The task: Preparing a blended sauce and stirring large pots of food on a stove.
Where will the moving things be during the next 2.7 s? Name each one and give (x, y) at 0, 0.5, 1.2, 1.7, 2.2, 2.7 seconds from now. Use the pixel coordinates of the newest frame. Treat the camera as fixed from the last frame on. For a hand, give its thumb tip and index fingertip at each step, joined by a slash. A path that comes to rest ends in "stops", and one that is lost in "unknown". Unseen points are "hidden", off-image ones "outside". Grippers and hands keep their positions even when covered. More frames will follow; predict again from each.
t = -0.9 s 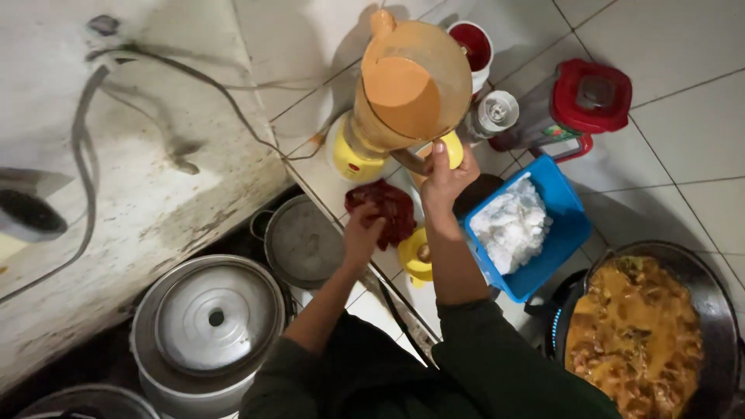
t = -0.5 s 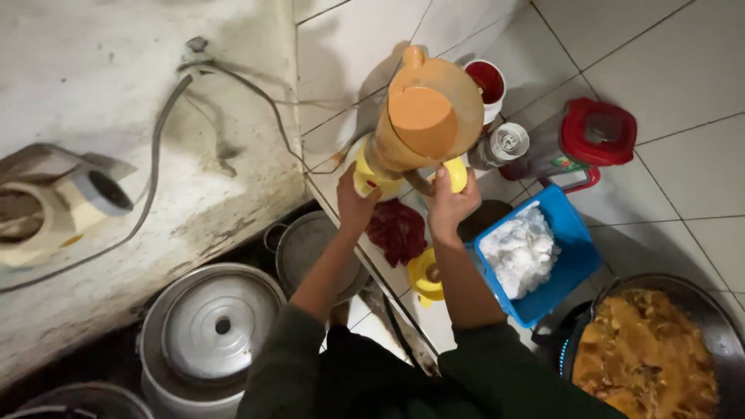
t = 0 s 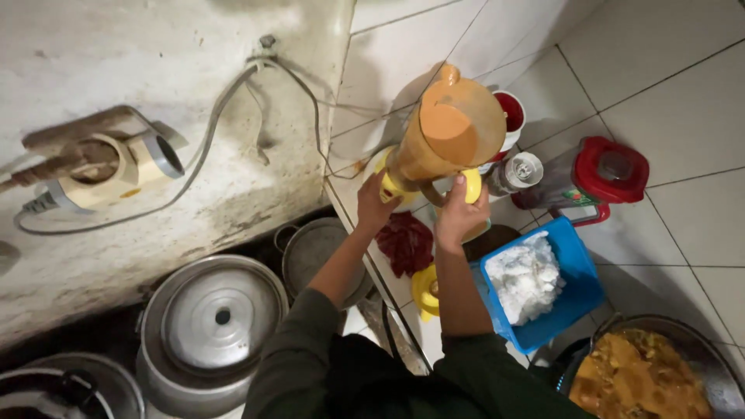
blender jug with yellow handle: (449, 133) (447, 131) (452, 129) (467, 122) hidden hidden
left hand: (401, 198)/(383, 168) (402, 192)/(382, 164) (407, 195)/(376, 162) (409, 260)/(404, 241) outside outside
right hand: (463, 175)/(462, 180) (458, 176)/(458, 180) (463, 183)/(477, 154) (450, 206)/(466, 184) outside/(183, 416) outside

